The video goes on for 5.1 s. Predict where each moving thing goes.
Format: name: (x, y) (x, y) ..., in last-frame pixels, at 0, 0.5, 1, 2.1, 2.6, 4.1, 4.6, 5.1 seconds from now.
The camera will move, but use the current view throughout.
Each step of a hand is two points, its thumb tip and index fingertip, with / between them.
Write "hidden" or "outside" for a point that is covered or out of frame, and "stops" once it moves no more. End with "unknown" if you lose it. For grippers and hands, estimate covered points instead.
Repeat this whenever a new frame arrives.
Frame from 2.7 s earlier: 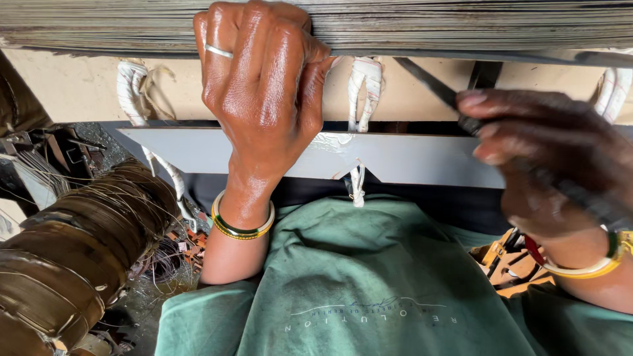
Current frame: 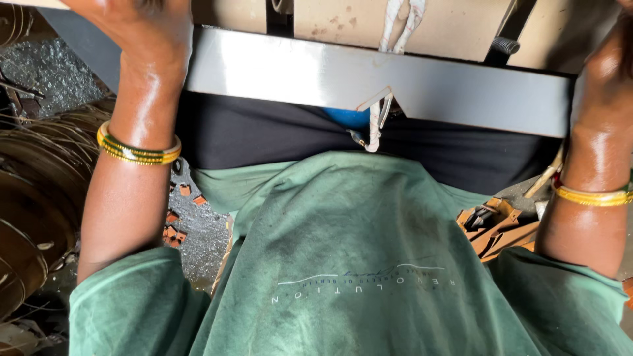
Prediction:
notched grey steel lamination strip: (388, 76) (388, 76) (388, 76) (387, 77) (408, 80) (406, 6) outside outside
right hand: (611, 32)/(607, 3) (603, 51)/(597, 13) (608, 59)/(612, 9) (402, 109)/(429, 65) (536, 107)/(545, 92) outside unknown

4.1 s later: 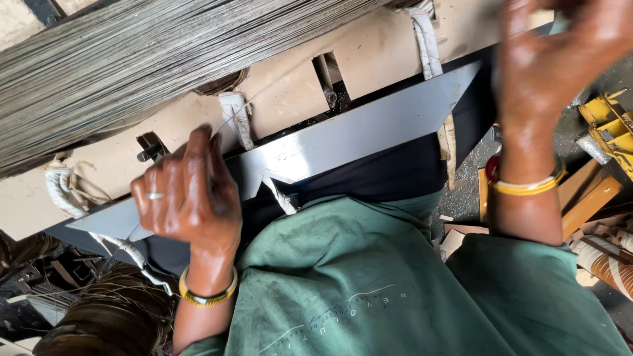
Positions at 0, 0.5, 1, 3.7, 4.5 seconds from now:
notched grey steel lamination strip: (226, 123) (224, 110) (221, 85) hidden hidden
left hand: (209, 135)/(201, 128) (214, 98)/(215, 80) (201, 98)/(192, 88) (151, 167)/(107, 153) (270, 194)/(233, 144)

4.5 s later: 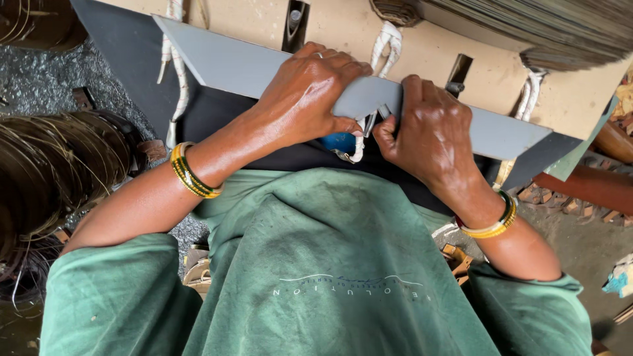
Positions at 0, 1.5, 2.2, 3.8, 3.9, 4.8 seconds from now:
notched grey steel lamination strip: (386, 95) (395, 98) (393, 94) outside outside outside
left hand: (355, 133)/(367, 70) (365, 131)/(380, 67) (371, 127)/(376, 64) unknown
right hand: (392, 116)/(410, 100) (400, 122)/(429, 90) (394, 111)/(424, 82) (431, 35)/(424, 22) (432, 37)/(425, 23) (457, 46)/(461, 41)

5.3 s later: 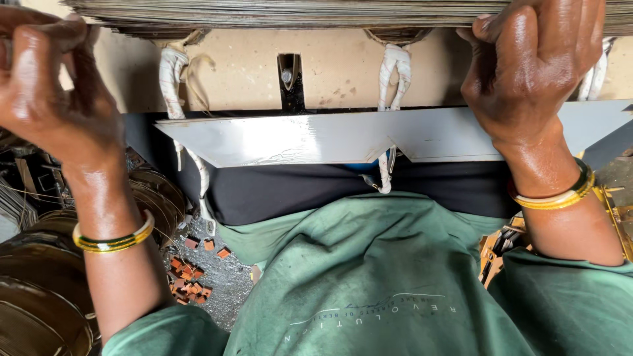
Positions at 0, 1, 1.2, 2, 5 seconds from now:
left hand: (92, 44)/(86, 39) (381, 29)/(389, 20) (383, 23)/(390, 20) (366, 37)/(378, 28) unknown

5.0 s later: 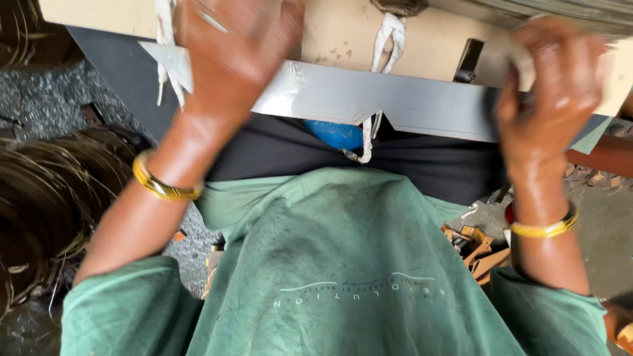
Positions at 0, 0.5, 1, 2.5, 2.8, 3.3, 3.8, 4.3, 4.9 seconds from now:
notched grey steel lamination strip: (381, 96) (381, 92) (380, 92) (385, 91) (395, 91) (395, 102) (394, 16) (401, 52) (400, 77)
right hand: (508, 76)/(515, 52) (391, 125)/(411, 77) (394, 130)/(415, 84) (399, 122)/(415, 84) (396, 123)/(424, 81) (455, 113)/(452, 89) (571, 76)/(605, 59) (538, 73)/(593, 48) (560, 67)/(601, 44)

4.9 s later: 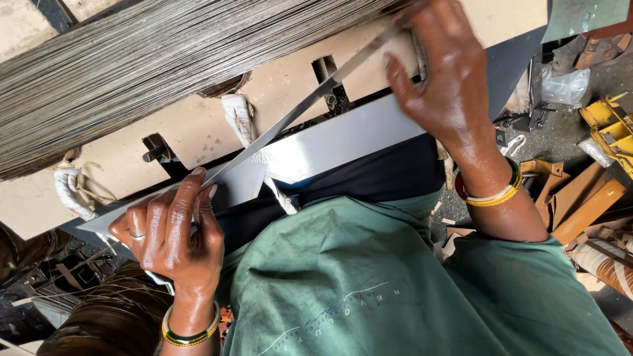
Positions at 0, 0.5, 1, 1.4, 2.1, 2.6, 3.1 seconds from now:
notched grey steel lamination strip: (259, 144) (245, 142) (259, 141) (246, 129) (250, 124) (233, 120) (242, 137)
left hand: (205, 190)/(200, 178) (200, 196)/(186, 186) (218, 179)/(203, 170) (222, 152)/(222, 126) (219, 152)/(227, 114) (204, 169)/(181, 153) (206, 198)/(186, 184)
right hand: (397, 49)/(405, 19) (395, 55)/(402, 28) (391, 52)/(419, 26) (418, 33)/(439, 11) unknown

